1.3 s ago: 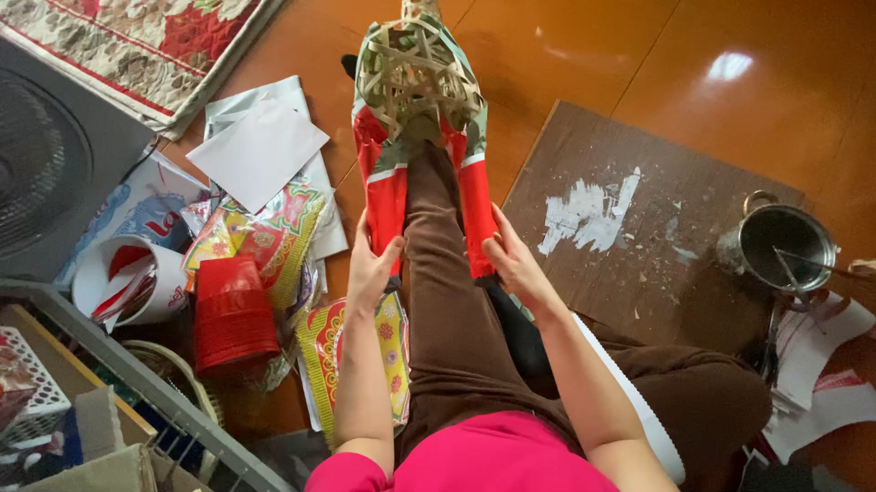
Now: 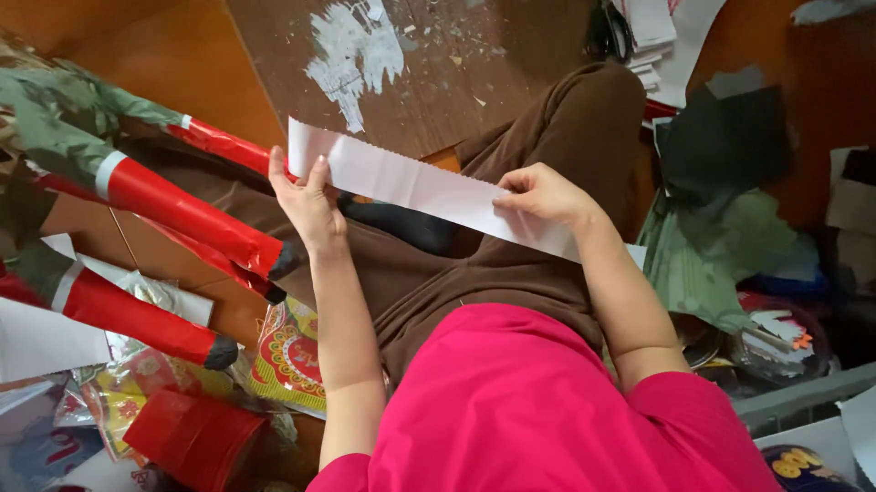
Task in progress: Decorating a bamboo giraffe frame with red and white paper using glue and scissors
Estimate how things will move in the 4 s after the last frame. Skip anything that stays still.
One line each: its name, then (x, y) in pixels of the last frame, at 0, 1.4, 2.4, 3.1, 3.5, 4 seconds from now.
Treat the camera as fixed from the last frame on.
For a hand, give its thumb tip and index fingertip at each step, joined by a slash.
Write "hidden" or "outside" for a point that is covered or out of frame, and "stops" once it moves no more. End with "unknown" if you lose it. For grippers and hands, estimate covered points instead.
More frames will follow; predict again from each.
red and white paper strip: (424, 189) (501, 206) (416, 186) (401, 83) (399, 73) (391, 78)
red and white paper strip: hidden (443, 233) (490, 188) (415, 76) (413, 71) (404, 46)
thin glue applicator stick: outside outside outside outside outside (417, 48)
left hand: (322, 157)/(270, 152) (425, 213)/(428, 206) (427, 174)/(410, 144) (412, 160)/(401, 148) (409, 157)/(401, 156) (413, 156)/(409, 155)
right hand: (494, 206)/(496, 207) (485, 167)/(493, 181) (429, 194)/(427, 196) outside (544, 27)/outside (464, 91)/(453, 66)

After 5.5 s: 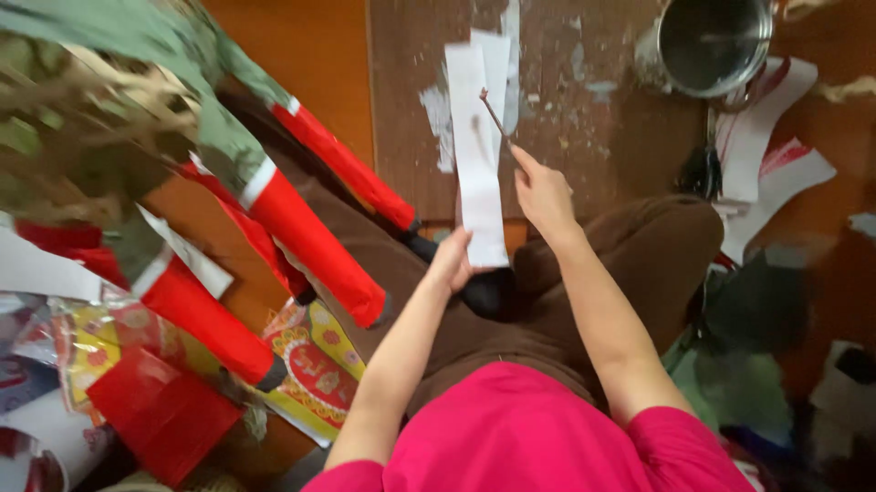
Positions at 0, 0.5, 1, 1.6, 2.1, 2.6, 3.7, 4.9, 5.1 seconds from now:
bamboo giraffe frame with red legs: (157, 157) (157, 157) (157, 157) (157, 157) (157, 157) (157, 157) (157, 157) (196, 121) (203, 117)
red and white paper strip: (476, 157) (485, 176) (498, 211) outside (239, 359) (88, 298) (106, 272) (25, 267) (65, 245)
thin glue applicator stick: (500, 123) (586, 74) (690, 104) stops
left hand: (474, 226)/(479, 223) (486, 235)/(492, 231) (505, 246)/(501, 208) (161, 480)/(165, 478) (241, 331)/(242, 335) (72, 347)/(71, 351) (101, 255)/(104, 254) (36, 239)/(38, 237) (51, 230)/(62, 227)
right hand: (520, 174)/(510, 150) (584, 133)/(583, 101) (576, 244)/(555, 228) (477, 401)/(471, 403) (221, 367)/(248, 370) (128, 177)/(126, 161) (158, 201)/(167, 210) (110, 225)/(92, 195) (124, 221)/(111, 165)

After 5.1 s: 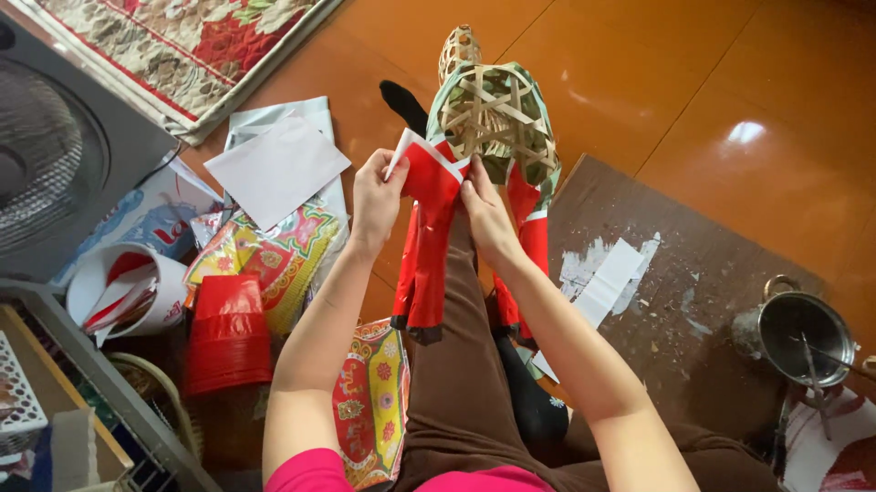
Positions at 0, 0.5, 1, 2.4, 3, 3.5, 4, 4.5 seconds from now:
bamboo giraffe frame with red legs: (482, 164) (478, 165) (474, 167) (461, 168) (460, 182) stops
red and white paper strip: (430, 171) (432, 170) (430, 173) (421, 208) stops
red and white paper strip: (600, 294) (600, 294) (600, 294) (600, 294) (618, 320) (643, 319) (623, 320) (616, 324)
thin glue applicator stick: (814, 383) (814, 383) (814, 383) (814, 383) (814, 383) (847, 369) (694, 393) (645, 305)
left hand: (403, 158)/(405, 161) (417, 152)/(422, 154) (408, 153)/(415, 142) (438, 283)/(386, 240) (556, 377)/(547, 355) (564, 372)/(551, 352) (560, 367)/(556, 356) (558, 367)/(556, 364)
right hand: (465, 182)/(474, 153) (462, 168)/(460, 153) (455, 170)/(454, 157) (478, 262)/(497, 214) (599, 389)/(599, 395) (822, 401)/(835, 391) (701, 393)/(698, 377) (633, 344)/(634, 324)

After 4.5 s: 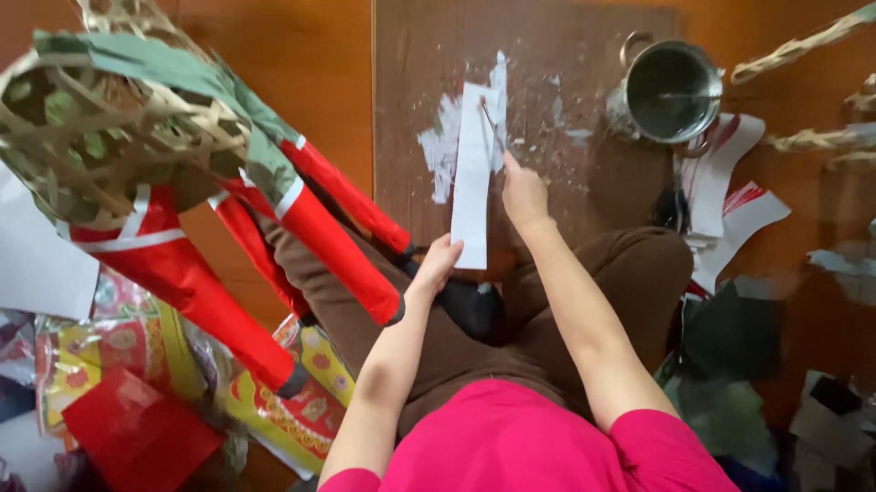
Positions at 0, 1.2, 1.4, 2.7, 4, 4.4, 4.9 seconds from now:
bamboo giraffe frame with red legs: (171, 171) (171, 171) (171, 171) (171, 171) (160, 30) (390, 62) (442, 76)
red and white paper strip: (474, 178) (469, 178) (465, 180) (468, 185) (563, 259) (537, 217) (515, 183)
thin glue applicator stick: (495, 134) (481, 134) (477, 128) (629, 131) stops
left hand: (462, 238)/(462, 233) (459, 239)/(458, 239) (455, 238)/(455, 239) (463, 243)/(465, 229) (390, 235)/(316, 149) (478, 259)/(446, 175) (439, 140)/(450, 180)
right hand: (507, 179)/(499, 157) (497, 174)/(487, 154) (492, 170)/(483, 148) (550, 191)/(560, 177) (570, 259)/(574, 243) (550, 206)/(555, 204) (558, 209)/(565, 201)

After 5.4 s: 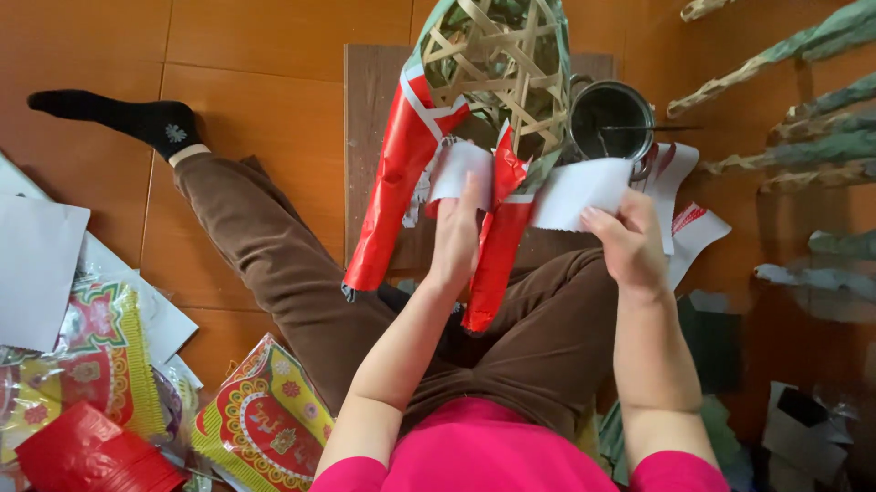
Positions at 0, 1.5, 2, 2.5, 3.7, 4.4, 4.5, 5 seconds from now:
bamboo giraffe frame with red legs: (479, 116) (458, 109) (450, 106) (452, 99) (474, 110) (471, 91) (461, 71) (432, 57)
red and white paper strip: (547, 191) (538, 158) (502, 148) (499, 146) (518, 158) (458, 71) stops
left hand: (473, 168)/(481, 185) (526, 208)/(529, 172) (515, 193)/(526, 172) (517, 197)/(528, 175) (502, 128)/(497, 108) (411, 255)/(387, 196) (406, 250)/(380, 193) (392, 219)/(366, 173)
right hand: (586, 217)/(580, 213) (513, 212)/(523, 178) (523, 133)/(519, 137) (522, 136)/(524, 128) (478, 261)/(501, 222) (465, 294)/(494, 213) (470, 290)/(494, 204) (454, 249)/(483, 186)

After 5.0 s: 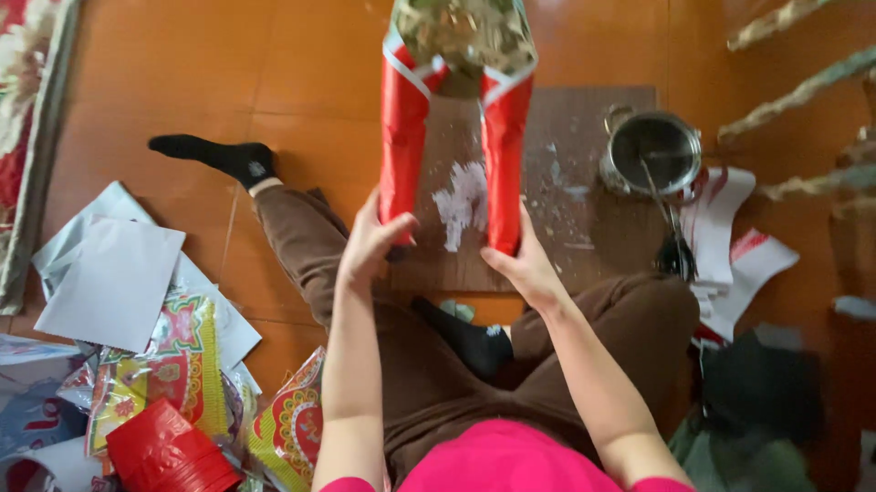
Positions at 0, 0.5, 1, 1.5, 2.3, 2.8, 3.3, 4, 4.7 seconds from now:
bamboo giraffe frame with red legs: (456, 75) (417, 68) stops
black-handled pinking scissors: (676, 251) (676, 251) (676, 251) (676, 251) (666, 217) hidden hidden (534, 359) (516, 359)
small folded white paper piece: hidden hidden (756, 256) (747, 244) (474, 284) (455, 322) (458, 307) (467, 295) (465, 306)
left hand: (421, 226)/(400, 185) (419, 266)/(431, 259) (479, 327)/(483, 326) (475, 322)/(476, 321) (485, 317)/(499, 302) (448, 332)/(452, 300) (440, 321)/(446, 296) (457, 287)/(451, 248) (460, 307)/(469, 281)
right hand: (480, 255)/(511, 195) (625, 260)/(662, 231) (753, 287)/(766, 283) (779, 249)/(780, 241) (640, 233)/(651, 224) (622, 245)/(644, 207) unknown

